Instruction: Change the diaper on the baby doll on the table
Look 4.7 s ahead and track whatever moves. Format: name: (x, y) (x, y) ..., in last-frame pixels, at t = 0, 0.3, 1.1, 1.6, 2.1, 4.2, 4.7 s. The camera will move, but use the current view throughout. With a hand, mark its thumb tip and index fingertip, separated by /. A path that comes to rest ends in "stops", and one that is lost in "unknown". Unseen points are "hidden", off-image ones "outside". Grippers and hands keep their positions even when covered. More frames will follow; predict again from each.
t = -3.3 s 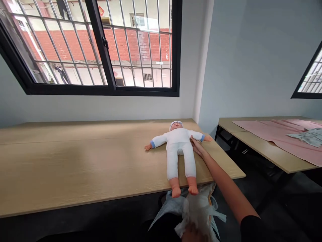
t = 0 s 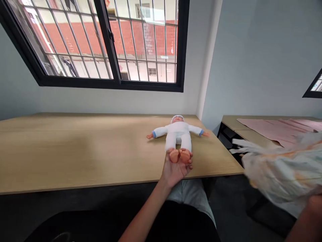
baby doll in white outfit: (178, 132) (179, 128) (181, 125) (181, 125) (181, 124) (180, 134) (181, 133)
white disposable diaper: hidden (251, 157) (182, 168) (189, 167) (189, 165) (181, 150) (183, 150)
left hand: (176, 148)/(185, 152) (173, 130)/(184, 134) (178, 113)/(187, 117) (179, 114)/(188, 118) (179, 113)/(187, 117) (179, 158)/(185, 161) (183, 154)/(190, 156)

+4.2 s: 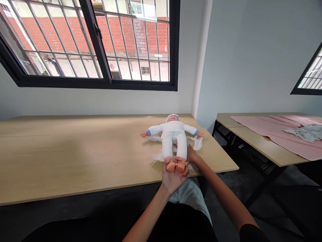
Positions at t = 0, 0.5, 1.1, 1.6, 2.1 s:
left hand: (173, 158)/(179, 160) (176, 153)/(184, 155) (171, 171)/(183, 168) (174, 158)/(171, 149) (166, 157)/(169, 144)
right hand: (175, 152)/(175, 145) (176, 166)/(174, 153) (186, 149)/(184, 142) (180, 157)/(175, 157) (193, 159)/(185, 154)

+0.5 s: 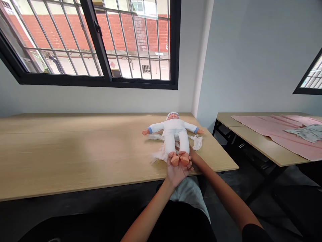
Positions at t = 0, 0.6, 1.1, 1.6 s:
left hand: (176, 152)/(183, 154) (170, 170)/(183, 167) (173, 156)/(170, 148) (165, 156)/(168, 142)
right hand: (176, 164)/(174, 152) (186, 148)/(184, 141) (179, 155)/(174, 155) (192, 158)/(185, 153)

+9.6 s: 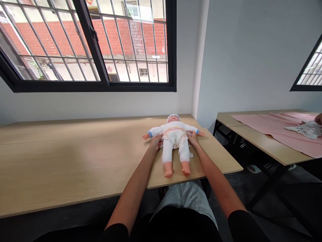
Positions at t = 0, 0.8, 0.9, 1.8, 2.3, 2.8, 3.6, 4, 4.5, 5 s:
white disposable diaper: (175, 138) (172, 137) (173, 136) (171, 135) stops
left hand: (164, 134)/(162, 135) (193, 137)/(193, 137) (190, 138)/(191, 140) (187, 140)/(185, 144) (185, 138)/(186, 140) (195, 138)/(191, 139) (184, 141)/(184, 139) (184, 141)/(184, 140) (184, 141)/(184, 143) (186, 141)/(181, 132)
right hand: (185, 132)/(187, 131) (191, 150)/(192, 152) (194, 146)/(194, 148) (186, 146)/(187, 146) (188, 151)/(191, 145) (187, 147)/(191, 142) (188, 131)/(190, 128) (182, 130)/(183, 125) (179, 129)/(179, 125) (194, 119)/(191, 123)

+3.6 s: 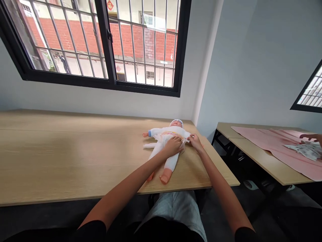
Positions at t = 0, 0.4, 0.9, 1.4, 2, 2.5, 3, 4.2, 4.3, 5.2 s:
left hand: (183, 147)/(183, 146) (183, 147)/(182, 146) (182, 148)/(182, 149) (184, 148)/(181, 138) (183, 141)/(181, 138) (167, 128)/(168, 126) (157, 147)/(155, 146) (163, 139)/(161, 140) (163, 139)/(161, 141) (157, 135)/(154, 132)
right hand: (188, 138)/(190, 135) (182, 136)/(183, 132) (179, 135)/(180, 131) (195, 127)/(191, 130) (196, 132)/(192, 134) (194, 133)/(191, 138) (194, 134)/(192, 139) (192, 134)/(190, 138) (192, 134)/(190, 138) (184, 131)/(182, 133)

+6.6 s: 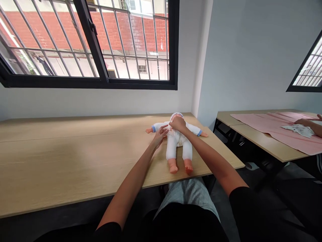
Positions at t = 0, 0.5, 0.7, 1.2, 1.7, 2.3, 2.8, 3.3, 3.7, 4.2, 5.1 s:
left hand: (169, 130)/(169, 126) (173, 133)/(173, 128) (171, 133)/(174, 129) (171, 133)/(173, 128) (155, 130)/(156, 132) (151, 131)/(148, 131) (153, 128)/(153, 129) (151, 127)/(148, 129) (153, 129)/(150, 127) (157, 131)/(158, 131) (152, 133)/(152, 132)
right hand: (171, 123)/(172, 124) (177, 127)/(177, 128) (178, 126)/(177, 124) (180, 126)/(176, 129) (198, 129)/(196, 128) (205, 132)/(207, 130) (201, 128)/(199, 128) unknown

